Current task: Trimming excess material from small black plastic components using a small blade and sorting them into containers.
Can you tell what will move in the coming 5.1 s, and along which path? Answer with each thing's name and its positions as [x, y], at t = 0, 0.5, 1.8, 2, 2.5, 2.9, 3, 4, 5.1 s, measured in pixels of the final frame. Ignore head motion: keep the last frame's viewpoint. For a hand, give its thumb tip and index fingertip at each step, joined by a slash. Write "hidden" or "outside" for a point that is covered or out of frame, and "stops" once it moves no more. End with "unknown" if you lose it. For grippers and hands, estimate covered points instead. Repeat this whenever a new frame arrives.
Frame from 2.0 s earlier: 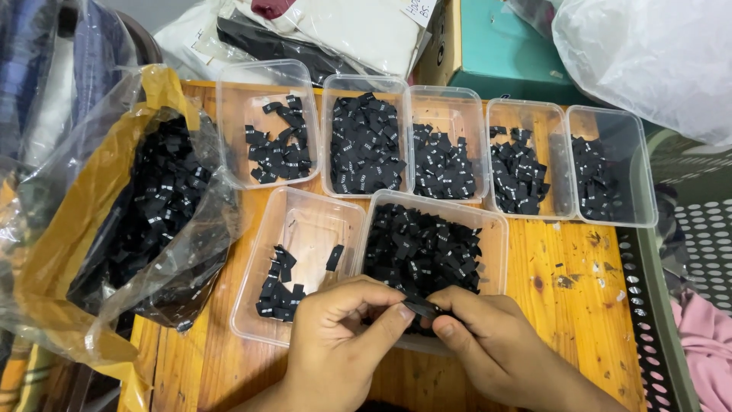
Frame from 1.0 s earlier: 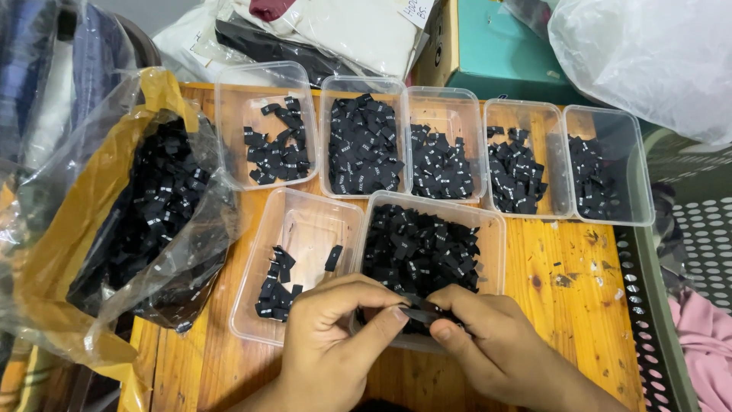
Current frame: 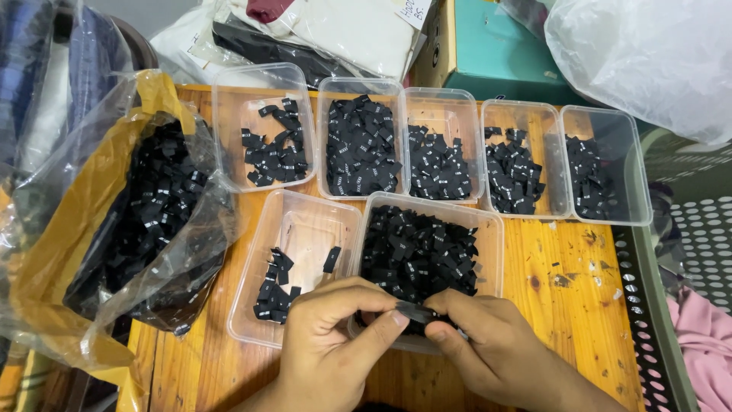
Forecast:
small black thread snips: [421, 312] [426, 312] [480, 263] [462, 197] [452, 183] [405, 293] [397, 291] [444, 245] [459, 290]
small black tag: hidden hidden hidden hidden hidden hidden hidden [395, 285] [406, 295]
left hand: [405, 311]/[405, 313] [404, 311]/[409, 311] [369, 291]/[375, 284] [367, 292]/[372, 285] [346, 281]/[344, 273] [333, 279]/[327, 271] [332, 280]/[326, 272] [397, 298]/[395, 282] [402, 302]/[406, 296]
right hand: [431, 330]/[424, 322] [440, 328]/[428, 325] [451, 265]/[451, 267] [438, 195]/[444, 201] [438, 190]/[430, 181] [412, 309]/[412, 290] [405, 308]/[412, 289] [410, 291]/[411, 281] [419, 300]/[420, 302]

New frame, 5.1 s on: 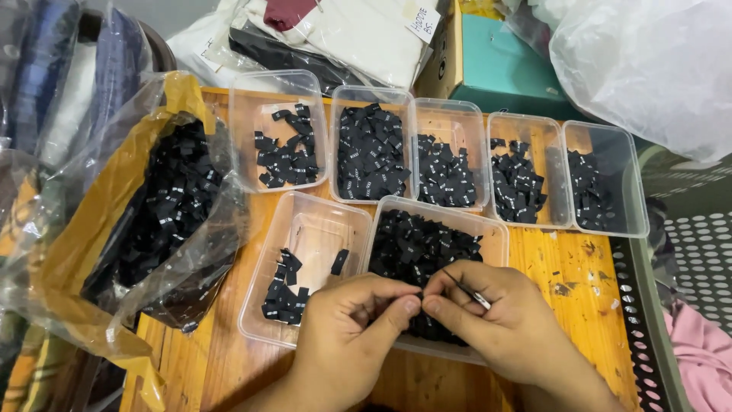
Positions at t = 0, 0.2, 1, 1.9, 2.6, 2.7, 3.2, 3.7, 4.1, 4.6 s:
small black thread snips: [469, 292] [457, 293] [408, 297] [406, 299] [405, 299] [405, 299] [407, 299] [411, 291] [458, 281] [477, 267]
small black tag: [419, 295] [398, 280] [388, 288] [386, 291] [387, 292] [386, 292] [389, 293] [389, 284] [416, 309] [422, 292]
left hand: [415, 301]/[419, 296] [392, 285]/[398, 283] [382, 291]/[386, 283] [381, 295]/[384, 288] [382, 297]/[384, 290] [382, 297]/[385, 290] [383, 297]/[388, 291] [383, 289]/[389, 279] [426, 317]/[403, 278] [434, 329]/[413, 278]
right hand: [430, 302]/[430, 303] [459, 286]/[429, 292] [416, 320]/[403, 302] [416, 322]/[404, 310] [417, 323]/[403, 312] [417, 322]/[404, 312] [423, 321]/[403, 316] [424, 311]/[403, 298] [437, 304]/[426, 305] [442, 295]/[443, 300]

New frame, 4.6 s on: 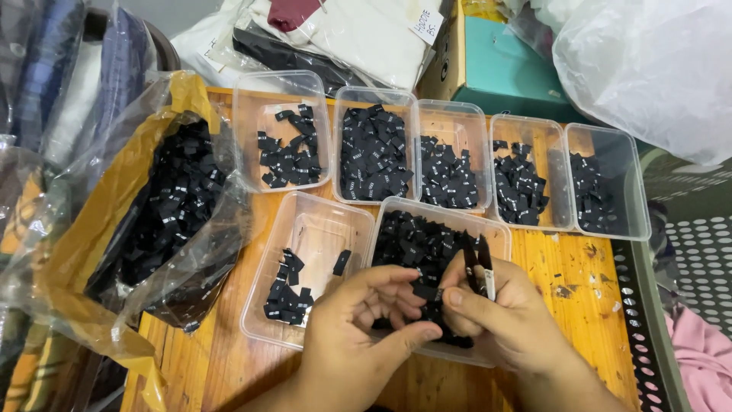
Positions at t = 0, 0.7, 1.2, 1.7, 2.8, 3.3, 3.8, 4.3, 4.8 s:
small black thread snips: [482, 268] [483, 285] [476, 292] [472, 292] [453, 299] [412, 296] stops
small black tag: [427, 293] [407, 314] [421, 310] [420, 303] [395, 294] [394, 289] [394, 295] stops
left hand: [439, 329]/[418, 279] [413, 322]/[400, 321] [415, 315]/[418, 310] [420, 309]/[416, 303] [398, 301]/[394, 299] [391, 295]/[392, 291] [392, 300]/[392, 294] stops
right hand: [447, 296]/[447, 301] [443, 306]/[436, 294] [434, 311]/[432, 302] [431, 305]/[432, 304] [464, 296]/[423, 307] [429, 316]/[411, 324] [424, 321]/[410, 325] stops

